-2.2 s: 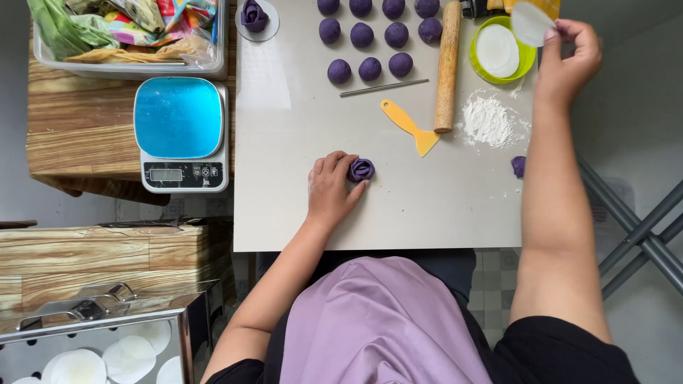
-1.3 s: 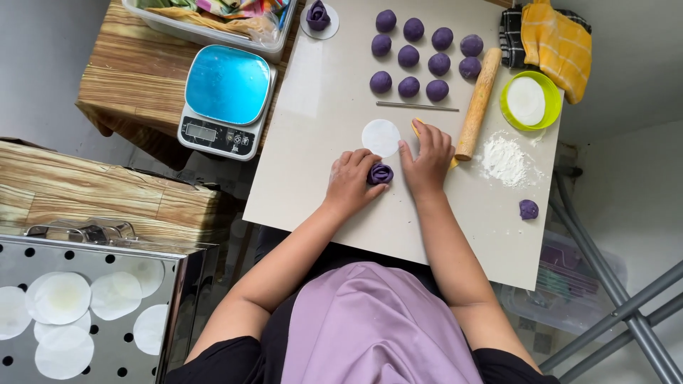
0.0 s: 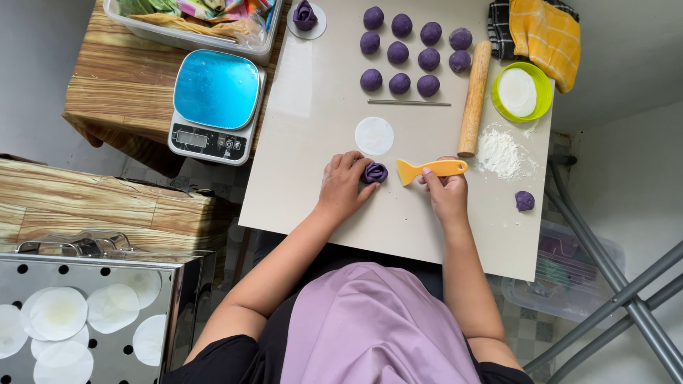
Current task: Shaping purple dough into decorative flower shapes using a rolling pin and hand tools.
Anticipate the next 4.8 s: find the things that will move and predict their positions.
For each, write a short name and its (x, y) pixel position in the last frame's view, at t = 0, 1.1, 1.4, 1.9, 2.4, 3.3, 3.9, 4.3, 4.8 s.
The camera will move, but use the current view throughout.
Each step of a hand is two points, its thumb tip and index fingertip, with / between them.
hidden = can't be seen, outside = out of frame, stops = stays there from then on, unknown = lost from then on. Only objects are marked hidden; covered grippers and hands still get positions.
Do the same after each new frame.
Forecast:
round white paper liner: (374, 135) (374, 135) (374, 135) (374, 135) (374, 135) (374, 135) (376, 136) (351, 117) (301, 62)
purple dough rose: (375, 173) (368, 173) (358, 177) (360, 142) (376, 134) (378, 131) (378, 133) (353, 113) (303, 57)
yellow plastic scraper: (430, 170) (403, 165) (392, 166) (436, 160) (419, 150) stops
left hand: (375, 187)/(370, 164) (366, 189)/(365, 163) (360, 189)/(359, 165) (366, 155)/(357, 131) (377, 146)/(373, 125) (373, 152)/(368, 116) (371, 150)/(366, 127) (352, 137)/(340, 115) (319, 85)/(284, 61)
right hand: (426, 171)/(434, 165) (395, 166)/(399, 161) (383, 171)/(386, 165) (435, 157)/(448, 148) (416, 153)/(441, 134) (414, 156)/(439, 138) stops

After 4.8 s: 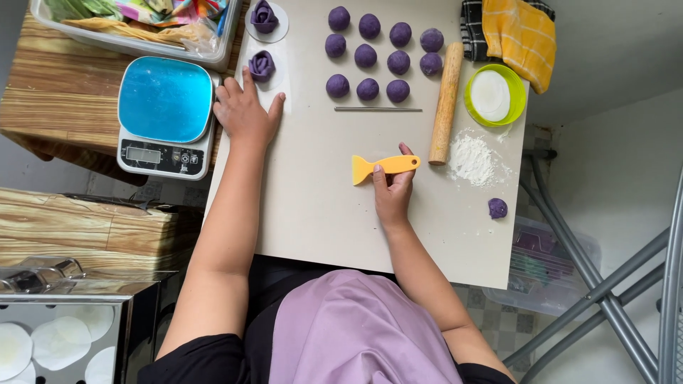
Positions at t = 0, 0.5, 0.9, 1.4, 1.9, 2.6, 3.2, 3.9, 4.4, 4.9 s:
yellow plastic scraper: (385, 166) (384, 166) (383, 166) (385, 167) (387, 166) (384, 164) (422, 204) (436, 208) stops
purple dough ball: (337, 86) (337, 86) (337, 86) (336, 84) (320, 125) (314, 113) (331, 121) (352, 151) (367, 149) (365, 150)
left hand: (282, 93)/(243, 69) (279, 87)/(231, 68) (346, 111)/(325, 81) (345, 89)/(332, 76) (331, 115)/(329, 117) (327, 107)/(325, 104) (326, 113)/(337, 103) (355, 147)/(361, 128) (364, 157)/(367, 128) (365, 159)/(368, 138)
right hand: (379, 167)/(402, 147) (378, 166)/(402, 146) (380, 167)/(402, 147) (379, 169)/(402, 147) (381, 167)/(404, 147) (381, 166)/(405, 146) (438, 191)/(465, 176) (345, 165)/(364, 137) (360, 159)/(374, 138) (371, 156)/(374, 143)

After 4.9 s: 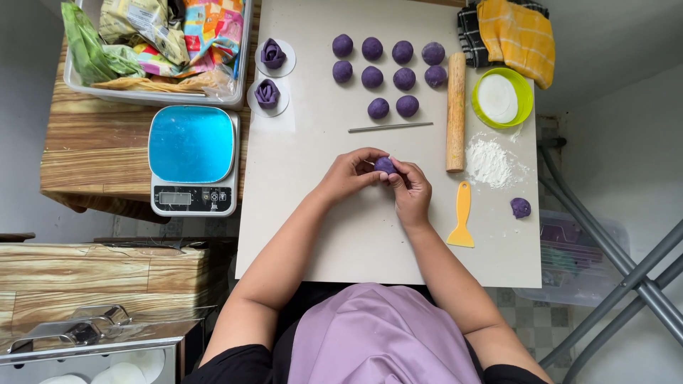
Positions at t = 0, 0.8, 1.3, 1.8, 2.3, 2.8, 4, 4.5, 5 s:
purple dough ball: (385, 167) (381, 166) (373, 171) (377, 176) (377, 174) (372, 179) (360, 161) (361, 160) (361, 155)
left hand: (387, 176)/(387, 156) (385, 169)/(391, 154) (387, 172)/(380, 173) (388, 182)/(387, 179) (390, 182)/(386, 177) (390, 186)/(390, 180) (358, 141)/(369, 154) (360, 142)/(372, 149) (357, 143)/(370, 142)

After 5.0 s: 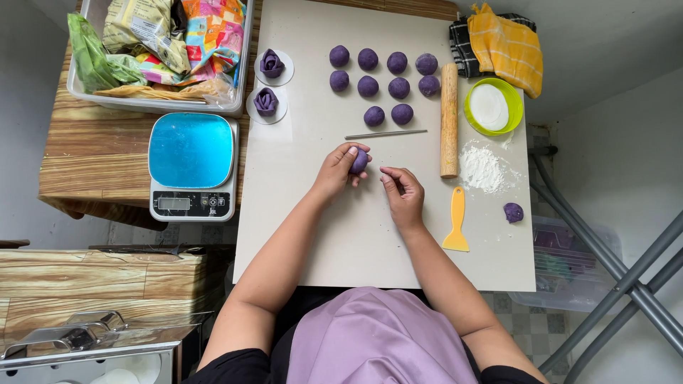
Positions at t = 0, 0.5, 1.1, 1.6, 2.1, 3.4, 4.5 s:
purple dough ball: (357, 161) (350, 157) (349, 161) (352, 168) (365, 165) (366, 171) (391, 177)
left hand: (353, 149)/(367, 149) (359, 151)/(361, 150) (351, 142)/(357, 155) (351, 149)/(360, 160) (365, 157)/(374, 151) (369, 161)/(378, 163) (367, 160)/(371, 133)
right hand: (387, 174)/(381, 169) (386, 174)/(380, 170) (386, 175)/(381, 169) (387, 175)/(381, 170) (387, 175)/(381, 170) (385, 174)/(379, 170) (385, 183)/(394, 161)

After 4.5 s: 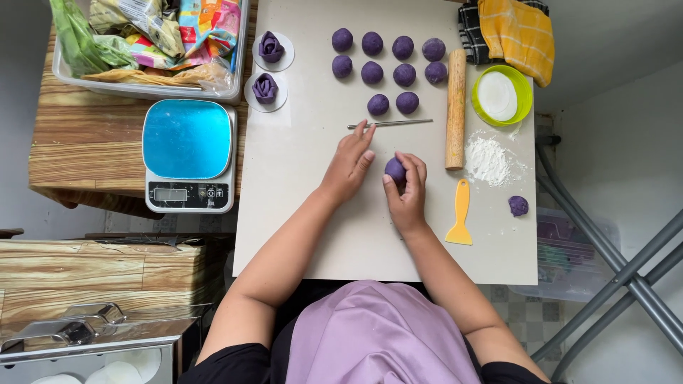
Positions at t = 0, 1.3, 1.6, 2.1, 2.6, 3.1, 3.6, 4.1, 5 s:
purple dough ball: (396, 170) hidden hidden hidden hidden hidden (384, 201) (384, 201) (383, 192)
wooden rolling pin: (456, 110) (456, 110) (456, 110) (456, 110) (456, 110) (456, 110) (456, 110) (462, 114) (381, 182)
left hand: (371, 151)/(375, 123) (346, 128)/(359, 116) (325, 120)/(342, 109) (335, 124)/(350, 112) (390, 152)/(391, 132) (424, 179)/(415, 159) (331, 145)/(341, 136) (303, 145)/(303, 131) (362, 153)/(327, 118)
right hand: (388, 175)/(398, 153) (355, 189)/(357, 161) (335, 180)/(339, 143) (332, 200)/(340, 150) (339, 190)/(346, 157) (348, 181)/(350, 151) (438, 135)/(448, 121) (450, 163)/(483, 137) (390, 167)/(408, 126)

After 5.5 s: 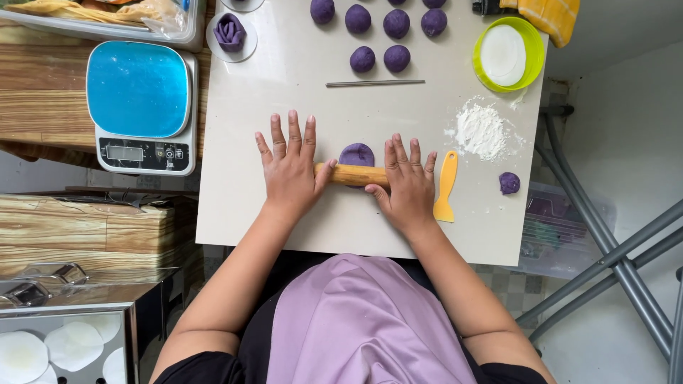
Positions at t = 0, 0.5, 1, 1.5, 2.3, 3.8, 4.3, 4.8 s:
wooden rolling pin: (356, 176) (357, 151) (357, 179) (358, 144) (363, 161) (364, 157) (364, 168) (372, 155)
left hand: (335, 160)/(312, 118) (341, 111)/(304, 73) (344, 177)/(314, 132) (344, 99)/(302, 58) (357, 145)/(323, 98) (358, 142)/(329, 98) (358, 177)/(341, 129) (309, 167)/(266, 124)
right hand: (364, 187)/(386, 143) (370, 127)/(401, 82) (372, 189)/(397, 150) (373, 111)/(405, 70) (373, 155)/(398, 117) (375, 144)/(396, 114) (369, 181)/(392, 146) (387, 176)/(409, 161)

